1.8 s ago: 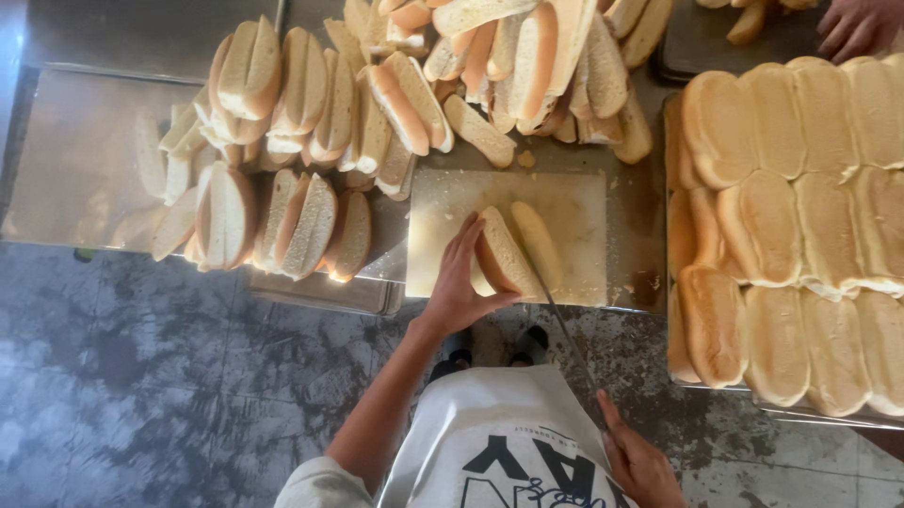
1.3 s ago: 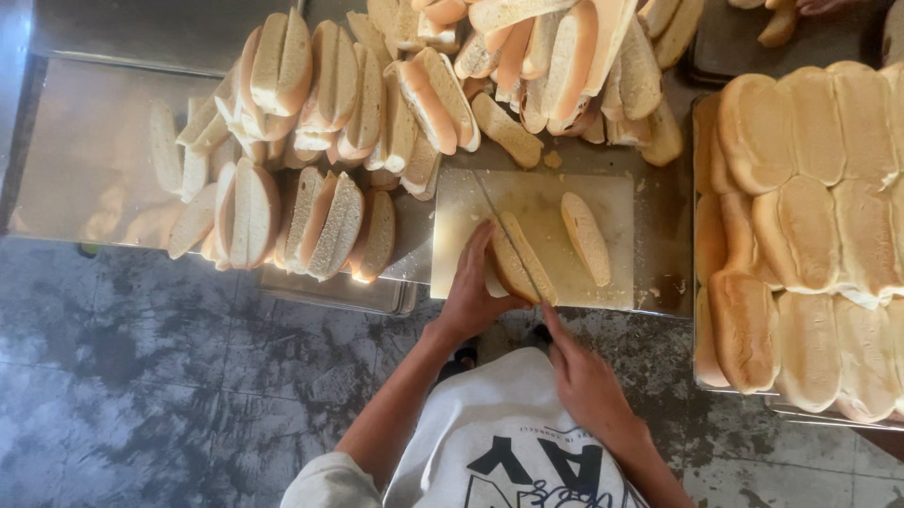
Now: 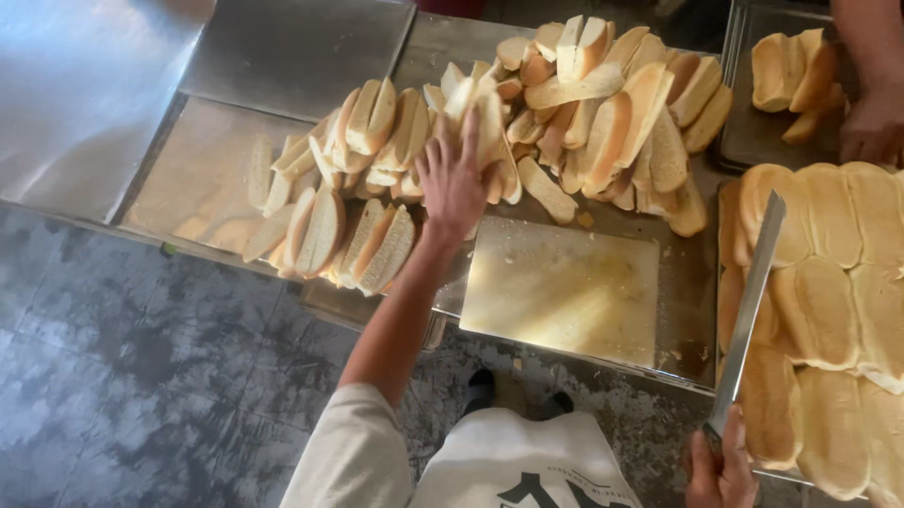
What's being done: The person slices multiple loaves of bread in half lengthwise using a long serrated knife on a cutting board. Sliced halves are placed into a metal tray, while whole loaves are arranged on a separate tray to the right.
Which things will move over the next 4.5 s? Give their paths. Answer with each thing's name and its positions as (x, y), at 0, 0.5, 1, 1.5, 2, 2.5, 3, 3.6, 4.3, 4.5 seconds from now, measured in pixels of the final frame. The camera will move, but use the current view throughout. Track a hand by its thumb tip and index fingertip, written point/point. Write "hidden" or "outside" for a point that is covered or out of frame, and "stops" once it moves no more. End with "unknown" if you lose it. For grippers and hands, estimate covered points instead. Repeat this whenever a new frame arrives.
long serrated bread knife: (749, 310) (885, 350) (885, 278) outside (864, 207) (705, 241) (606, 330) (621, 340) (568, 269) (585, 322)
oblong bread bun: (477, 120) (457, 114) stops
row of five joined buns: (840, 317) (840, 317) (899, 330) (875, 293) outside (556, 285) (538, 276) (550, 281) (555, 280) (559, 283)
left hand: (502, 167)/(470, 113) (648, 261)/(654, 203) (783, 364)/(861, 271) (817, 238)/(777, 251) outside (482, 276)/(479, 259) (590, 314)/(581, 246) (575, 323)/(563, 246) (564, 325)/(550, 248) (549, 339)/(543, 250)
right hand: (698, 436)/(733, 407) (812, 456)/(844, 446) outside outside outside (671, 350)/(668, 331) (611, 454)/(627, 407) (618, 471)/(636, 425) (578, 383)/(590, 343) (599, 439)/(611, 394)

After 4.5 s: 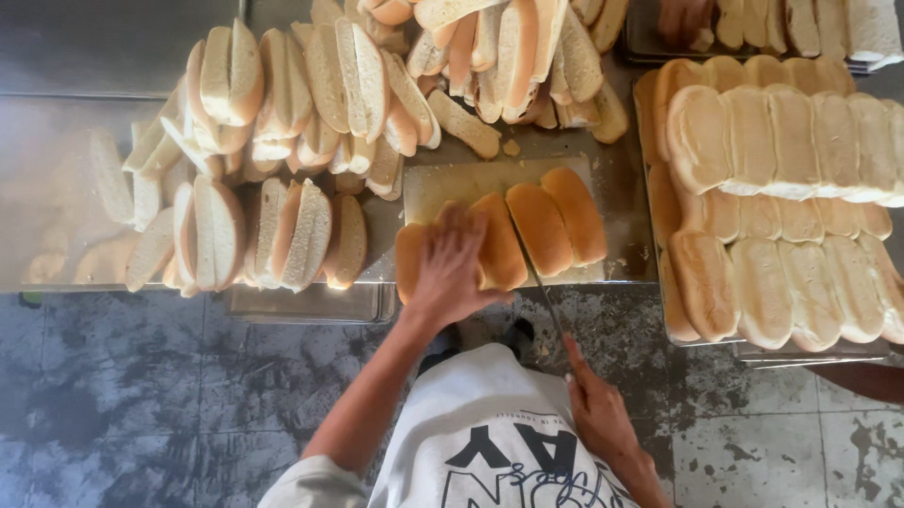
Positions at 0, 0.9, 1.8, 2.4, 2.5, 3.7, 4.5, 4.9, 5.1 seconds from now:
long serrated bread knife: (534, 271) (511, 209) (505, 250) (517, 232) (514, 231) (500, 246) (455, 231) (472, 243) (511, 286)
oblong bread bun: hidden (466, 254) (477, 247) (487, 249) (487, 245) (482, 237) (466, 250) (478, 248) (471, 244)
oblong bread bun: hidden (520, 230) (518, 205) stops
left hand: (504, 299)/(479, 212) (521, 276)/(486, 212) (505, 265)/(462, 216) (484, 247)/(508, 235) (482, 253)/(492, 226) (504, 272)/(466, 201) (486, 287)/(438, 229) (491, 286)/(481, 223) (463, 274)/(477, 222)
right hand: (570, 378)/(572, 333) (553, 316)/(551, 271) (548, 358)/(546, 312) (566, 323)/(563, 282) (570, 335)/(566, 296) (537, 327)/(531, 283) (511, 321)/(501, 275) (526, 330)/(515, 288) (579, 377)/(565, 334)

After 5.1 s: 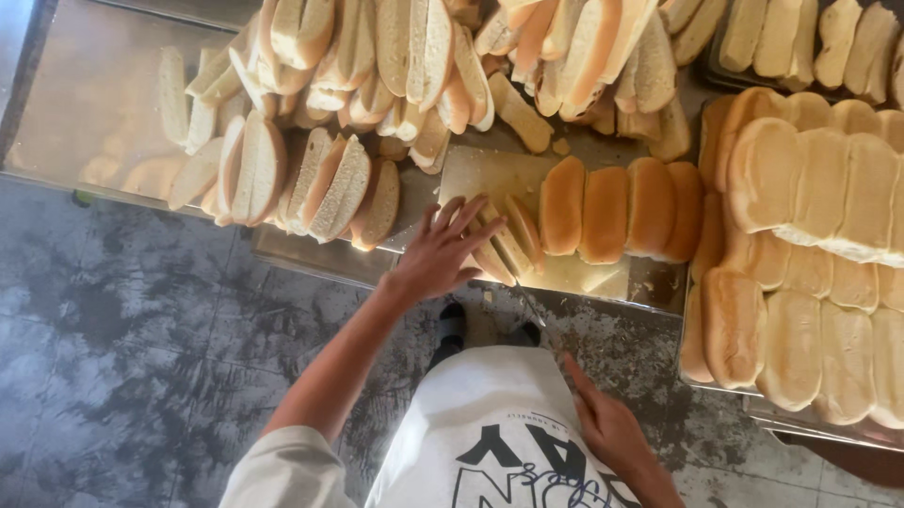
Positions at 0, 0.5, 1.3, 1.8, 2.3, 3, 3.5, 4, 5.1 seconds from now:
long serrated bread knife: (525, 294) (661, 221) (630, 246) (579, 258) (526, 208) (543, 280) (493, 216) (508, 231) (655, 224)
oblong bread bun: (497, 243) (464, 139) (388, 21) stops
oblong bread bun: (562, 206) (562, 206) (569, 209) (527, 244) (534, 241) (531, 245) (505, 237) (520, 244) (324, 14)
left hand: (481, 272)/(507, 222) (463, 175)/(457, 134) (570, 208)/(542, 168) (534, 263)/(502, 263) (544, 283)/(514, 201) (535, 285)/(513, 201) (511, 287)/(473, 207) (521, 285)/(525, 215) (394, 21)/outside
right hand: (575, 399)/(570, 353) (626, 358)/(655, 321) (613, 369)/(639, 329) (603, 375)/(611, 329) (554, 312)/(557, 264) (577, 389)/(578, 344) (527, 319)/(528, 274) (543, 334)/(543, 286) (638, 356)/(664, 318)

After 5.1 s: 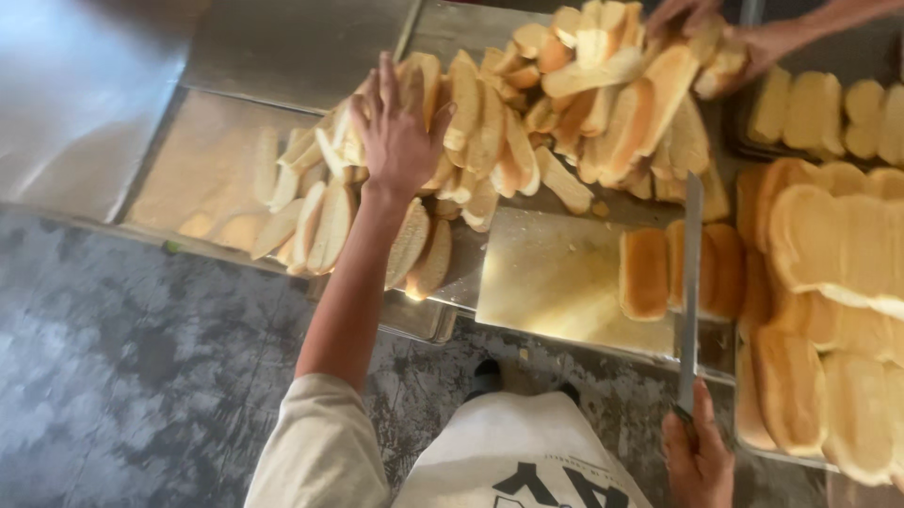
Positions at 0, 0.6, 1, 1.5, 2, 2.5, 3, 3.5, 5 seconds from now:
long serrated bread knife: (691, 289) (683, 309) (623, 320) (592, 272) (584, 282) (600, 374) (573, 341) hidden (745, 290)
oblong bread bun: (644, 272) (632, 277) (578, 295) (591, 293) (590, 295) (571, 299) (562, 304) (563, 316) (729, 134)
oblong bread bun: (688, 265) (688, 265) (688, 265) (688, 265) (688, 265) (688, 265) (688, 265) (688, 265) (665, 299)
left hand: (452, 103)/(419, 64) (625, 279)/(594, 232) (581, 315)/(551, 316) (595, 336)/(579, 256) (594, 338)/(575, 255) (571, 344)/(550, 263) (562, 347)/(557, 267) (541, 342)/(578, 290) (667, 297)/(626, 258)
right hand: (673, 425)/(701, 387) (670, 442)/(700, 404) (644, 446)/(658, 400) (611, 384)/(621, 340) (605, 387)/(611, 347) (628, 493)/(636, 443) (597, 446)/(601, 394) (616, 497)/(621, 450) (754, 433)/(783, 386)

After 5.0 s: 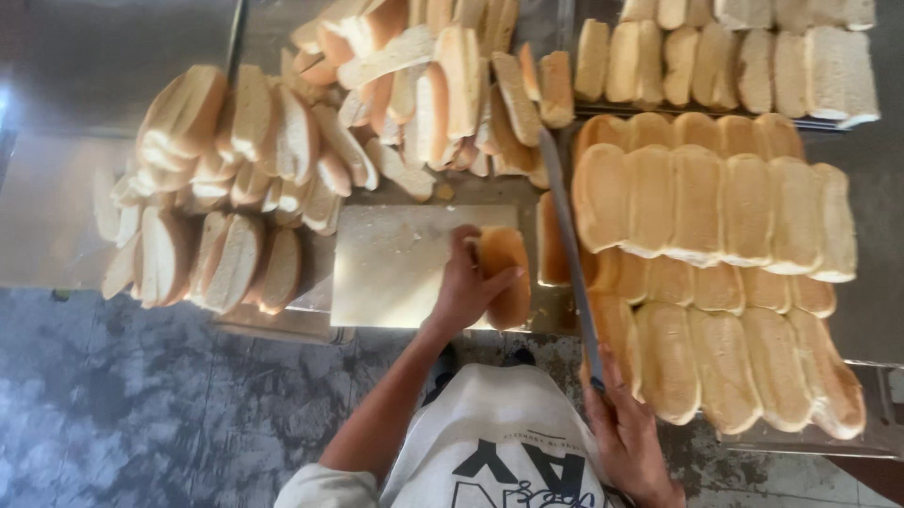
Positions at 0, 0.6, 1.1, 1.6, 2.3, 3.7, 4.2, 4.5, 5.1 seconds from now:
long serrated bread knife: (571, 254) (451, 257) (459, 272) (495, 351) (439, 281) (703, 264) (484, 276) (457, 282) (448, 259)
oblong bread bun: (504, 275) (448, 284) (450, 285) (427, 293) (430, 298) (528, 70) stops
oblong bread bun: (552, 240) (552, 240) (552, 240) (552, 240) (552, 240) (558, 232) (437, 272) (429, 270) (429, 274)
left hand: (513, 271)/(477, 237) (467, 321)/(431, 244) (475, 327)/(432, 245) (443, 340)/(405, 264) (441, 343)/(440, 271) (574, 228)/(540, 206) (453, 282)/(413, 244) (452, 306)/(413, 229) (459, 311)/(416, 227)
right hand: (591, 394)/(607, 345) (486, 366)/(490, 319) (488, 366)/(492, 324) (521, 454)/(527, 407) (472, 382)/(473, 338) (648, 416)/(687, 379) (525, 410)/(530, 360) (493, 391)/(495, 348) (486, 357)/(488, 316)

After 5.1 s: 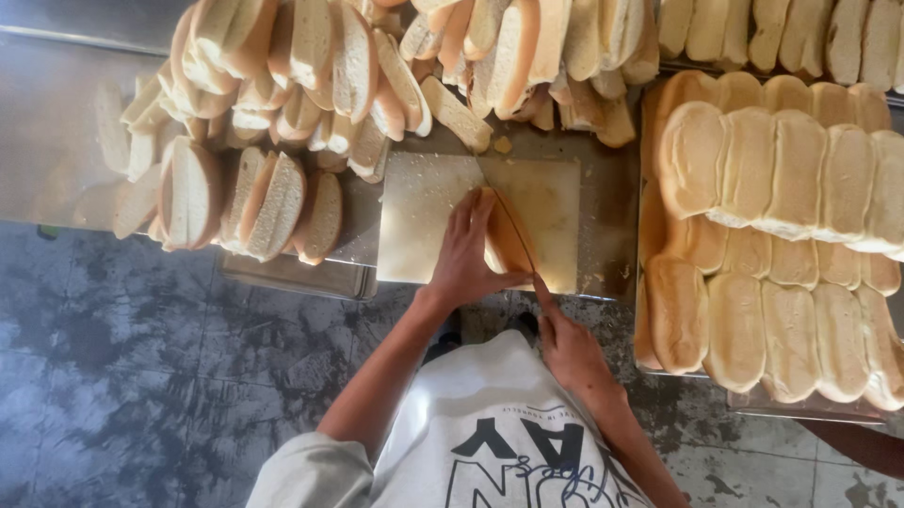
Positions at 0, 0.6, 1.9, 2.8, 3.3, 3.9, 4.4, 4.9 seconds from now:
long serrated bread knife: (508, 226) (500, 265) (748, 293) outside (600, 219) (527, 193) (539, 233) (494, 182)
oblong bread bun: (506, 240) (482, 249) (652, 42) (610, 7) stops
row of six joined buns: (794, 172) (794, 172) (794, 172) (792, 165) (467, 225) (458, 224) (482, 220) (471, 218)
left hand: (529, 280)/(490, 190) (494, 298)/(453, 213) (609, 107)/(616, 27) (723, 184)/(754, 146) (471, 309)/(474, 261) (531, 255)/(508, 190) (516, 264)/(489, 188) (507, 265)/(479, 190)
right hand: (545, 327)/(548, 287) (548, 385)/(544, 334) (679, 408)/(720, 385) (779, 366)/(860, 340) (581, 355)/(605, 310) (552, 299)/(557, 253) (569, 369)/(579, 330) (528, 301)/(531, 253)

